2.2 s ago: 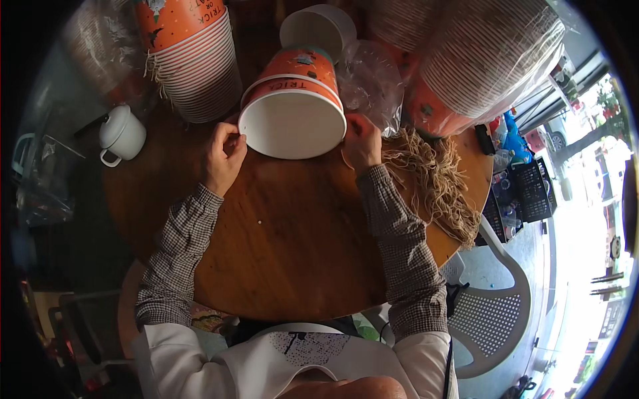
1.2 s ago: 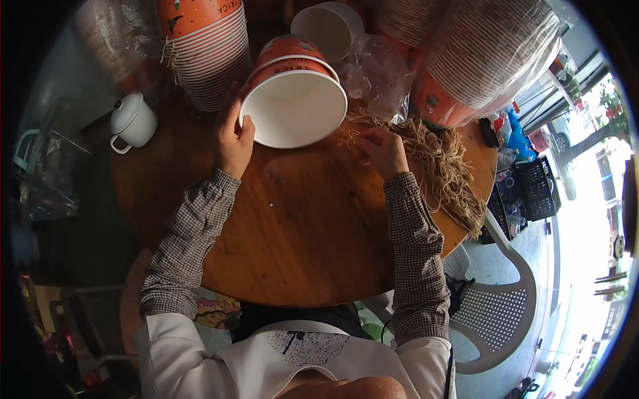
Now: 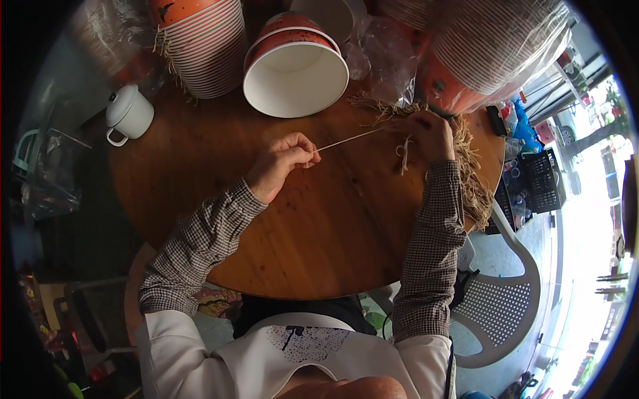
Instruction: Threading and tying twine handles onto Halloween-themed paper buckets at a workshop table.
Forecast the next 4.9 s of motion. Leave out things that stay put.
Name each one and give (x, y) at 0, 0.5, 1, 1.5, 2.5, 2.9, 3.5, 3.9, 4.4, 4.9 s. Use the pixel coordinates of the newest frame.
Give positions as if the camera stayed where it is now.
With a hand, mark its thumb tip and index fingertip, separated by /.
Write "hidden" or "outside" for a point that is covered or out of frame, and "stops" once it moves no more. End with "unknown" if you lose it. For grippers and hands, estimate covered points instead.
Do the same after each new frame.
strand of twine: (347, 140) (311, 156) (295, 160) (285, 163) (293, 159) (290, 161) (292, 160) (292, 159) (295, 156) (342, 127)
left hand: (308, 152)/(311, 153) (247, 123)/(251, 127) (290, 143)/(289, 141) (281, 128)/(282, 152) (281, 127)/(288, 130) (294, 137)/(286, 154) (291, 141)/(288, 140) (289, 139)/(286, 137) (289, 137)/(285, 135) (305, 119)/(304, 96)
right hand: (409, 122)/(410, 119) (422, 112)/(422, 108) (299, 150)/(301, 153) (303, 151)/(302, 153) (306, 144)/(309, 145) (302, 149)/(305, 148) (305, 146)/(312, 144) (306, 148)/(314, 142) (313, 146)/(318, 143) (379, 77)/(375, 77)

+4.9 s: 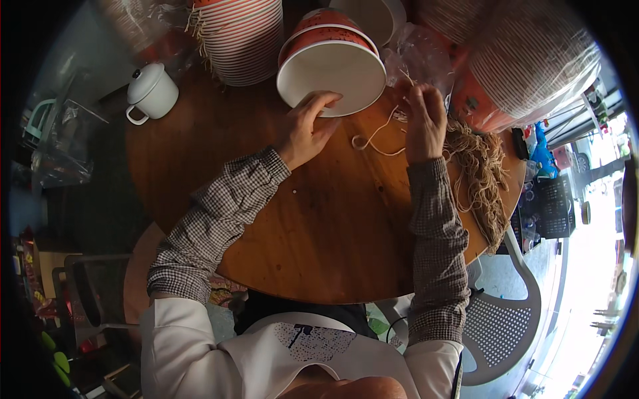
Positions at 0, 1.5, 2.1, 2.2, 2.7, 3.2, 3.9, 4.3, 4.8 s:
orange Halloween paper bucket: (330, 70) (315, 81) (322, 84) (321, 84) (312, 85) (310, 84) (303, 88) (295, 80) (294, 76)
orange Halloween paper bucket: (329, 20) (377, 57) (381, 58) (380, 57) (375, 56) (374, 55) (370, 58) stops
strand of twine: (375, 133) (340, 152) (338, 123) (337, 123) (325, 136) (329, 136) (341, 154) (339, 151) (336, 151)
left hand: (338, 120)/(340, 97) (302, 121)/(300, 114) (313, 134)/(315, 121) (313, 134)/(314, 121) (313, 139)/(314, 120) (318, 136)/(323, 129) (315, 138)/(317, 130) (305, 129)/(305, 119) (322, 132)/(319, 107)
right hand: (418, 87)/(414, 87) (362, 123)/(353, 122) (352, 127)/(347, 131) (350, 129)/(344, 133) (334, 140)/(333, 142) (343, 130)/(343, 134) (359, 119)/(353, 121) (361, 118)/(354, 121) (344, 125)/(344, 128)

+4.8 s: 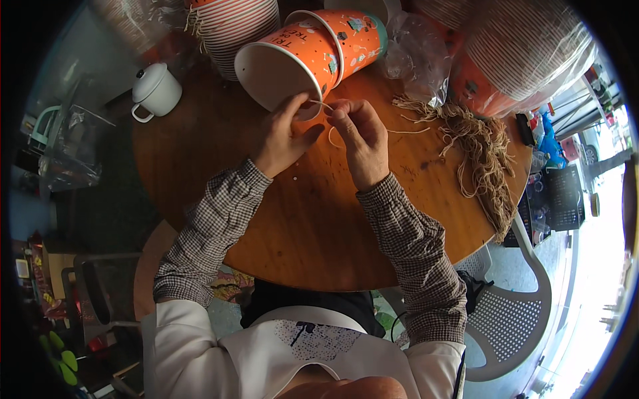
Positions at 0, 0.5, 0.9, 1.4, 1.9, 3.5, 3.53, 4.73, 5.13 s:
orange Halloween paper bucket: (288, 66) (304, 68) (311, 71) (315, 69) (318, 70) (304, 79) (300, 79) (280, 64) (280, 63)
orange Halloween paper bucket: (356, 41) (365, 42) (374, 43) (375, 42) (377, 43) (372, 47) (370, 47) (350, 45) (350, 45)
strand of twine: (332, 136) (330, 136) (330, 132) (331, 130) (330, 130) (320, 118) (319, 118) (324, 116) (332, 127)
left hand: (319, 119)/(315, 95) (307, 110)/(302, 98) (313, 117)/(307, 104) (313, 117)/(308, 106) (312, 113)/(307, 101) (309, 116)/(311, 114) (307, 116)/(309, 113) (316, 116)/(317, 110) (310, 111)/(312, 109)
right hand: (339, 110)/(339, 113) (338, 111)/(340, 113) (339, 111)/(338, 110) (338, 109)/(339, 109) (337, 110)/(338, 110) (320, 121)/(329, 115) (318, 121)/(328, 114) (335, 117)/(333, 111) (342, 114)/(347, 111)

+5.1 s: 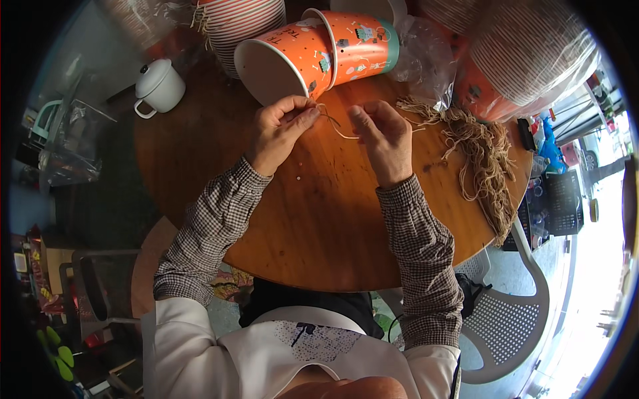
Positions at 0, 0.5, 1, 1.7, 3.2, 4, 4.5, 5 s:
strand of twine: (337, 128) (335, 120) (346, 117) (334, 143) (333, 139) (329, 124) (332, 143) (330, 141)
left hand: (316, 111)/(318, 109) (318, 112)/(318, 105) (311, 107)/(312, 99) (327, 125)/(329, 124) (322, 119)/(323, 113) (325, 125)/(325, 120) (315, 113)/(321, 118) (321, 116)/(323, 114)
right hand: (348, 114)/(354, 112) (348, 112)/(348, 112) (366, 109)/(370, 107) (334, 125)/(339, 117) (334, 123)/(336, 122) (337, 120)/(339, 117) (335, 118)/(334, 112) (342, 115)/(343, 112)

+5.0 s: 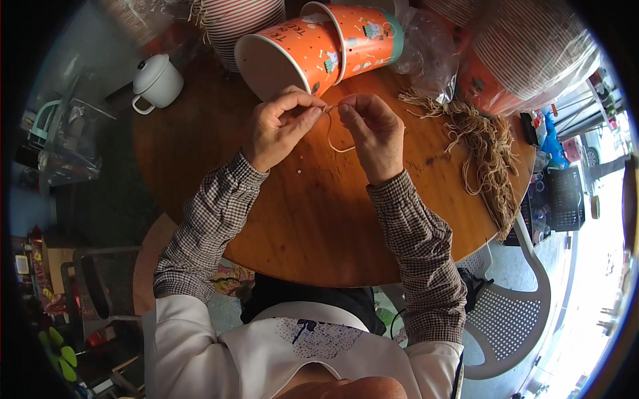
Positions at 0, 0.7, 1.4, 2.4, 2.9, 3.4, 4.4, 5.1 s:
orange Halloween paper bucket: (290, 59) (291, 59) (289, 61) (287, 56) (306, 48) (301, 80) (303, 70) (279, 60)
strand of twine: (329, 134) (333, 107) (332, 122) (336, 132) (330, 113) (314, 136) (382, 101) (361, 90)
left hand: (320, 109)/(322, 107) (314, 105)/(310, 107) (329, 124)/(328, 114) (321, 121)/(324, 115) (275, 91)/(278, 83) (271, 99)/(277, 90) (299, 98)/(296, 98) (319, 123)/(326, 107)
right hand: (342, 107)/(342, 105) (361, 101)/(356, 105) (342, 115)/(347, 103) (348, 117)/(356, 106) (365, 128)/(373, 100) (324, 142)/(347, 117) (464, 97)/(459, 88) (442, 115)/(434, 99)

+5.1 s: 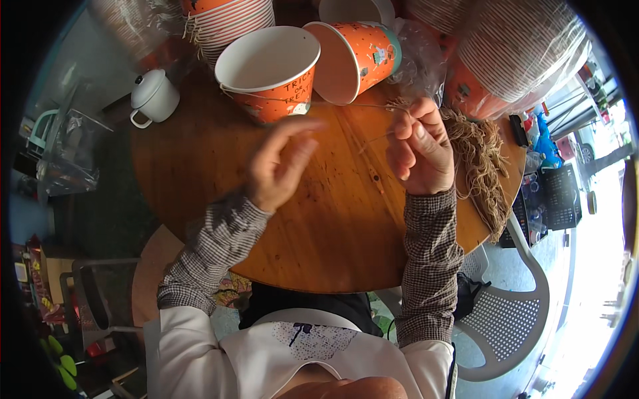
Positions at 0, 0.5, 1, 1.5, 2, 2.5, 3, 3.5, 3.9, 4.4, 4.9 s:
orange Halloween paper bucket: (272, 74) (272, 74) (272, 74) (272, 74) (272, 74) (272, 74) (272, 74) (269, 68) (289, 103) (295, 134) (285, 146)
strand of twine: (344, 104) (336, 109) (250, 157) (253, 127) (261, 132) (264, 129) (264, 128) (353, 73) (354, 98) (353, 123) (332, 133)
left hand: (307, 136)/(314, 120) (340, 157)/(351, 165) (326, 156)/(325, 153) (306, 125)/(308, 140) (313, 135)/(309, 140) (314, 137)/(312, 136) (320, 142)/(313, 137) (328, 103)/(332, 68) (257, 135)/(264, 122) (308, 183)/(318, 159) (310, 193)/(320, 170)
right hand: (423, 123)/(415, 108) (390, 111)/(383, 106) (335, 138)/(328, 142) (336, 141)/(335, 142) (331, 144)/(331, 146) (332, 145)/(338, 138) (338, 139)/(342, 137) (463, 102)/(456, 97) (454, 104)/(446, 103) (359, 190)/(357, 185) (337, 202)/(337, 200)

